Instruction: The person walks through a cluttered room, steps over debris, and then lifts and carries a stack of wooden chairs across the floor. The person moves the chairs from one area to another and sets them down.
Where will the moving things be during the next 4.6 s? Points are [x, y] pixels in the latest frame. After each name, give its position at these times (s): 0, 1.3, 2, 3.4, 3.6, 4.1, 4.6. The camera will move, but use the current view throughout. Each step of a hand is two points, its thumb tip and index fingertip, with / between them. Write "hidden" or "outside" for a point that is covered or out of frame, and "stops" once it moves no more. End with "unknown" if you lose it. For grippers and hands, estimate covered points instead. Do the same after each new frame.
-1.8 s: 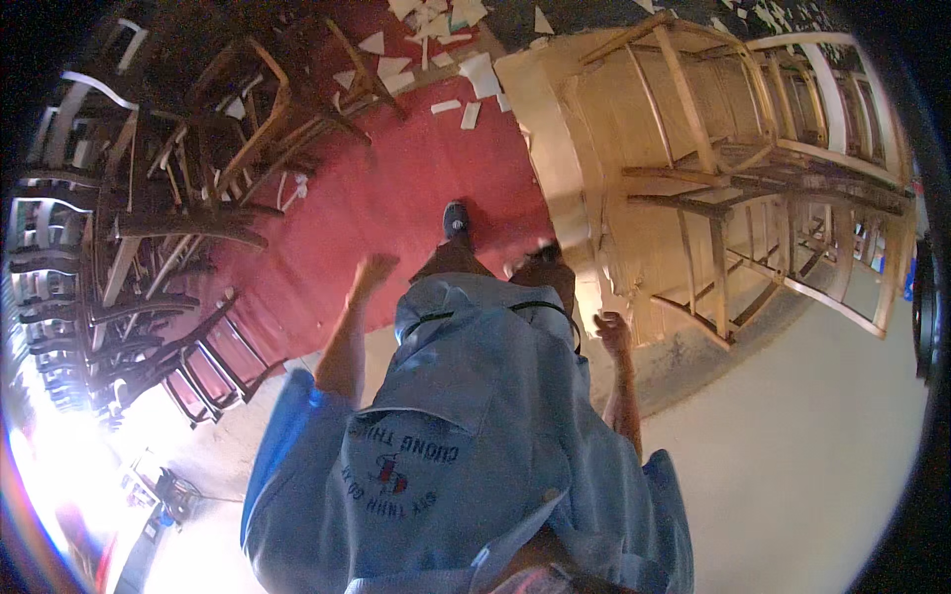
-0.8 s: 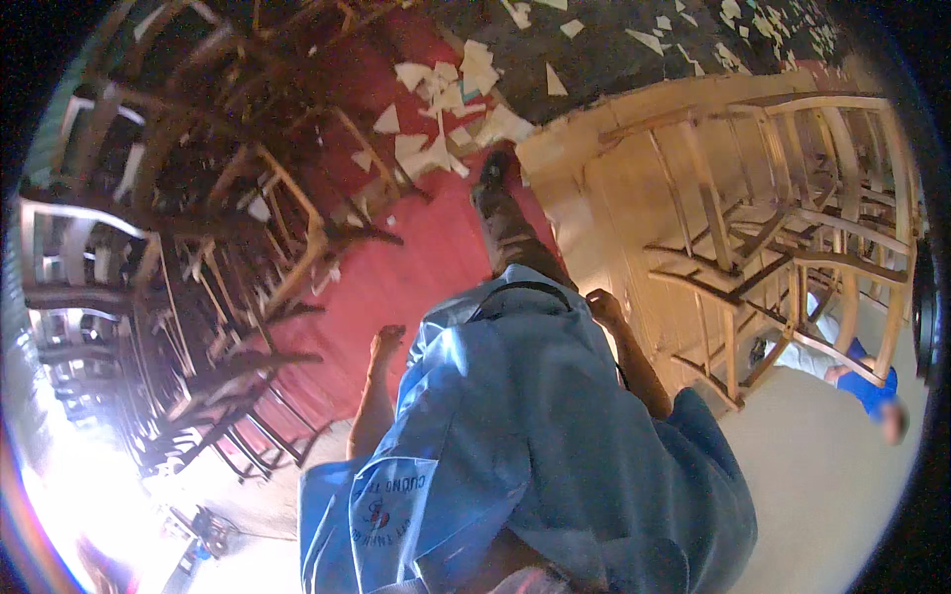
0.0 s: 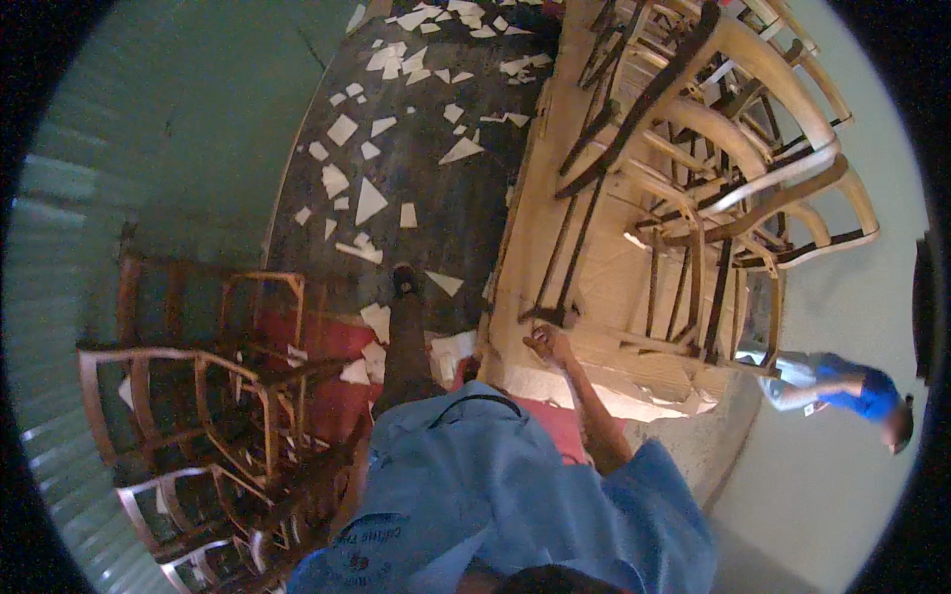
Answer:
long black fabric sheet: [461, 15] [461, 15] [461, 15] [461, 15] [461, 15] [461, 15] outside
left hand: [376, 416]/[375, 417] [409, 124]/[402, 134] outside [453, 15]/[449, 19] [455, 10]/[452, 16] outside/[464, 1] outside/[486, 8]
right hand: [521, 338]/[532, 330] [572, 34]/[580, 39] [583, 34]/[585, 39] outside/[576, 1] outside outside [477, 0]/[477, 1]

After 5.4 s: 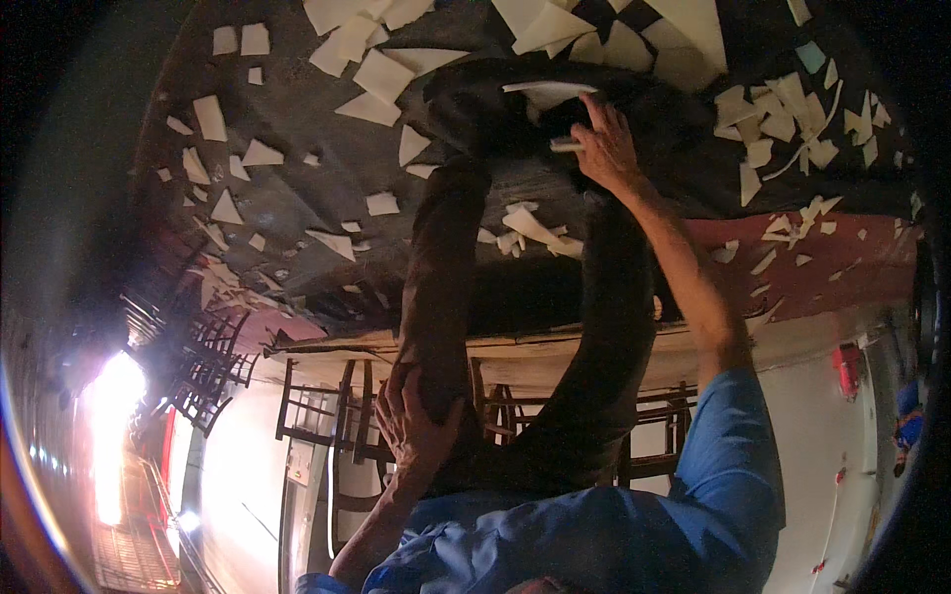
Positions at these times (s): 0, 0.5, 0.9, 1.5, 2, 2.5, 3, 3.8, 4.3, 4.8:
long black fabric sheet: [728, 134] [728, 134] [728, 134] [689, 132] [748, 139] [771, 146] [628, 143] [733, 187] [714, 10] [773, 86]
large triangular white foam scrap: [547, 94] [531, 144] hidden hidden hidden hidden hidden hidden hidden hidden
left hand: [455, 403]/[412, 367] [466, 405]/[423, 369] [464, 405]/[421, 368] [449, 403]/[403, 371] [457, 401]/[408, 360] [398, 375]/[365, 324] [477, 100]/[465, 97] outside unknown
right hand: [582, 138]/[580, 127] [569, 143]/[560, 126] [597, 98]/[603, 91] [525, 125]/[541, 122] [647, 74]/[668, 50] [700, 157]/[712, 146] [587, 200]/[617, 203] [597, 218]/[582, 196] [309, 131]/[308, 115] [280, 183]/[286, 163]

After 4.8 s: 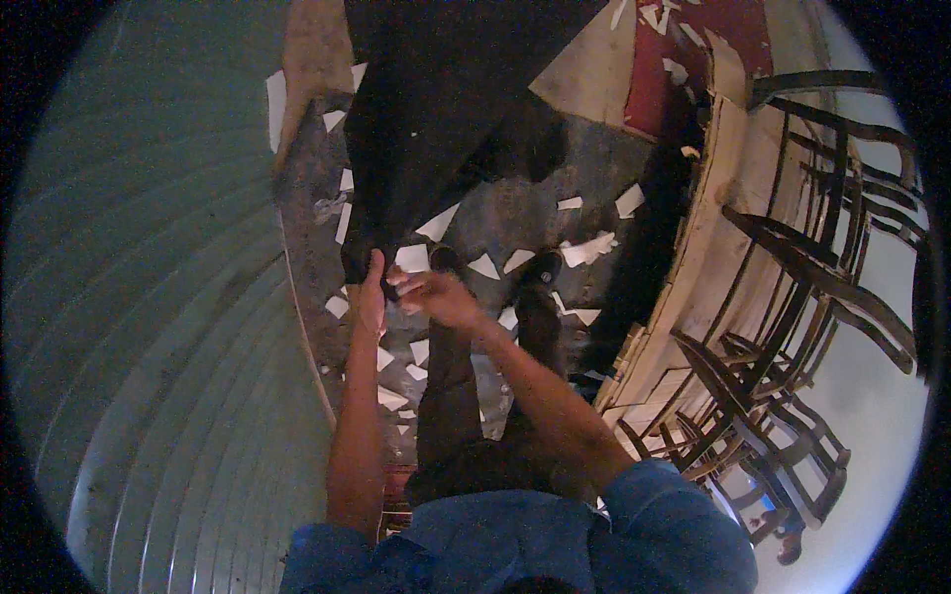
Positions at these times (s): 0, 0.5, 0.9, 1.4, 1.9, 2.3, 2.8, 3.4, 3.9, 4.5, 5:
long black fabric sheet: [438, 82] [415, 115] [452, 119] [497, 102] [546, 212] [525, 70] [511, 28] outside stops
left hand: [383, 250]/[390, 259] [331, 244]/[353, 224] [358, 308]/[375, 307] [528, 304]/[552, 301] [527, 344]/[530, 338] [515, 267]/[534, 274] [440, 253]/[446, 257] [324, 321]/[320, 313] [393, 303]/[384, 295] [385, 269]/[372, 280] outside
right hand: [418, 280]/[415, 276] [433, 226]/[445, 210] [438, 315]/[419, 318] [605, 350]/[608, 321] [638, 410]/[639, 384] [669, 482]/[681, 445] [607, 413]/[621, 395] [611, 348]/[634, 329] [560, 440]/[569, 437] [602, 304]/[612, 292] [681, 294]/[673, 301]

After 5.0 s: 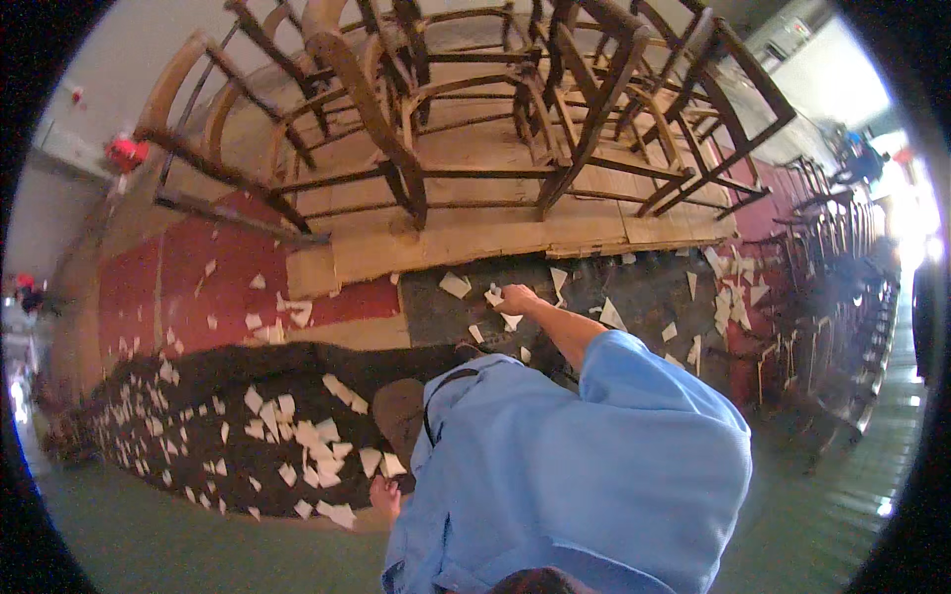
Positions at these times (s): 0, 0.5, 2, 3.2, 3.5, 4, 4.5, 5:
cart loaded with wooden chair frames: [483, 126] [483, 126] [483, 126] [483, 126] [483, 126] [483, 126] [257, 45] [299, 38]
left hand: [373, 469]/[380, 473] [333, 433]/[340, 436] [202, 408]/[208, 412] [151, 254]/[153, 260] [162, 204]/[165, 207] [213, 75]/[218, 74] [254, 35]/[261, 32] [270, 50]/[278, 45]
right hand: [496, 314]/[505, 302] [482, 330]/[493, 323] [229, 129]/[243, 107] [215, 156]/[225, 162] [220, 160]/[231, 165] [203, 150]/[211, 178] [216, 168]/[217, 193] [234, 197]/[237, 215]

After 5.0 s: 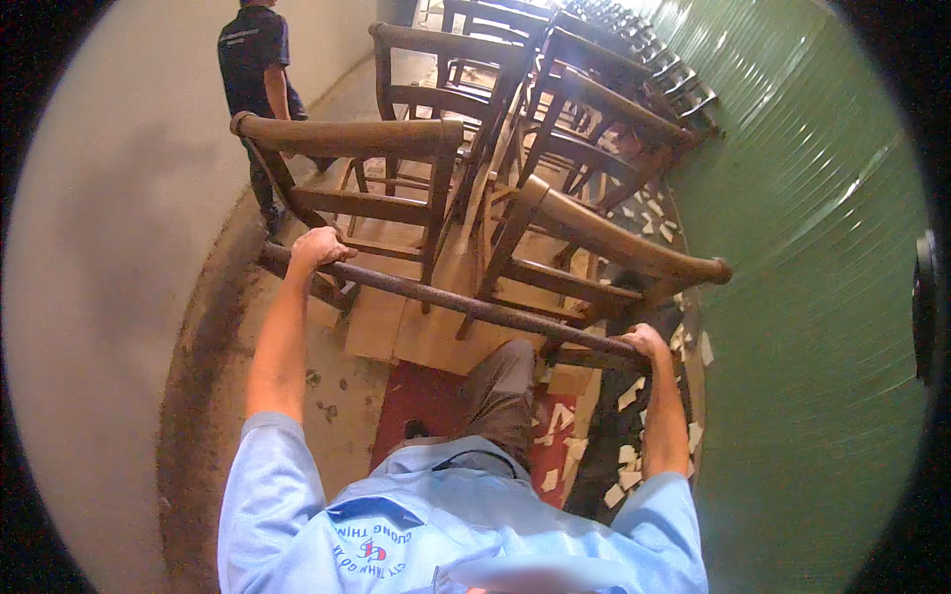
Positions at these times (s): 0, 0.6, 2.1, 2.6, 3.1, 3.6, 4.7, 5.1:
cart loaded with wooden chair frames: [490, 171] [493, 174] [500, 187] [502, 182] [508, 186] [528, 196] [521, 188] [503, 169]
left hand: [352, 254]/[335, 249] [377, 266]/[348, 265] [366, 293]/[329, 300] [327, 259]/[298, 270] [327, 227]/[328, 212] [319, 316]/[321, 294] [276, 304]/[279, 293] [290, 312]/[285, 298]
right hand: [617, 339]/[629, 341] [600, 320]/[622, 338] [626, 384]/[638, 409] [581, 371]/[600, 400] [525, 364]/[554, 315] [520, 445]/[539, 424] [523, 468]/[536, 457] [530, 462]/[556, 455]

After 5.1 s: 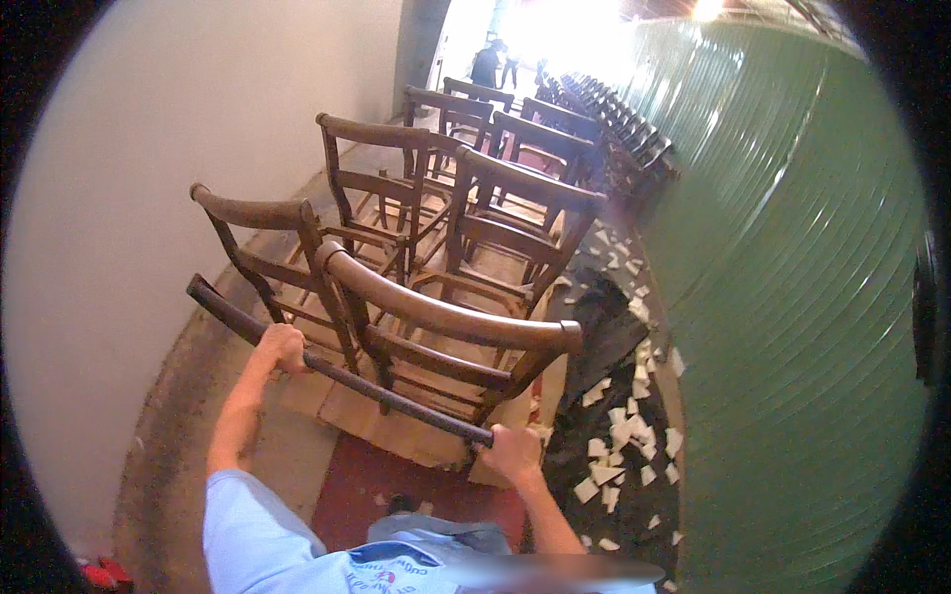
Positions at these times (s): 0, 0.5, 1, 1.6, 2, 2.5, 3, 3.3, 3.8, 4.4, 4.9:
cart loaded with wooden chair frames: [438, 245] [442, 256] [469, 276] [473, 274] [473, 282] [473, 281] [470, 279] [471, 291] [494, 296] [517, 314] [610, 312]
left hand: [296, 364]/[291, 355] [288, 354]/[283, 340] [271, 331]/[271, 320] [268, 331]/[270, 321] [271, 329]/[276, 321] [275, 337]/[280, 328] [268, 333]/[275, 322] [277, 333]/[284, 321] [275, 335]/[281, 322] [305, 380]/[299, 361] [428, 389]/[418, 369]
right hand: [480, 447]/[498, 441] [479, 445]/[490, 441] [468, 439]/[476, 437] [471, 442]/[480, 438] [476, 444]/[485, 439] [477, 442]/[484, 438] [473, 444]/[483, 438] [468, 443]/[479, 438] [467, 446]/[481, 438] [552, 458]/[556, 454] [652, 431]/[654, 428]

